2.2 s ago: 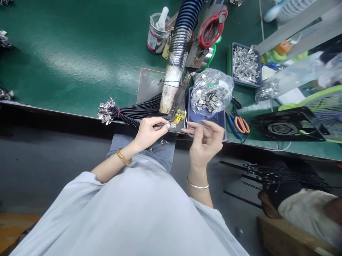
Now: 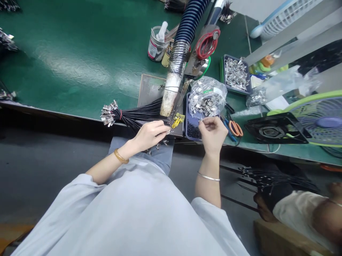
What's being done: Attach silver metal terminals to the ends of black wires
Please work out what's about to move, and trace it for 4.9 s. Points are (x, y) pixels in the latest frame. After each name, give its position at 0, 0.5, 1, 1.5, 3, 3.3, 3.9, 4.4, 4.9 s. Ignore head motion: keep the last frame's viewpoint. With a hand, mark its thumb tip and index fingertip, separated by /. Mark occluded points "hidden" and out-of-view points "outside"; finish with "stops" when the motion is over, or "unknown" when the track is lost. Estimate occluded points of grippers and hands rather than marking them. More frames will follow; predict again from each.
black wire with silver terminal: (169, 130) (167, 129) (166, 130) (166, 129) (168, 125) (169, 128) (168, 122) (168, 122) (169, 126)
left hand: (167, 131)/(168, 133) (168, 129)/(166, 134) (166, 132)/(164, 136) (170, 130)/(167, 132) (167, 125)/(170, 128) (167, 128)/(170, 129) (168, 124)/(169, 127) (169, 123)/(170, 127) (168, 126)/(172, 128)
right hand: (197, 122)/(200, 126) (170, 129)/(169, 130) (170, 131)/(166, 131) (179, 131)/(177, 131) (172, 129)/(170, 133) (174, 127)/(173, 129) stops

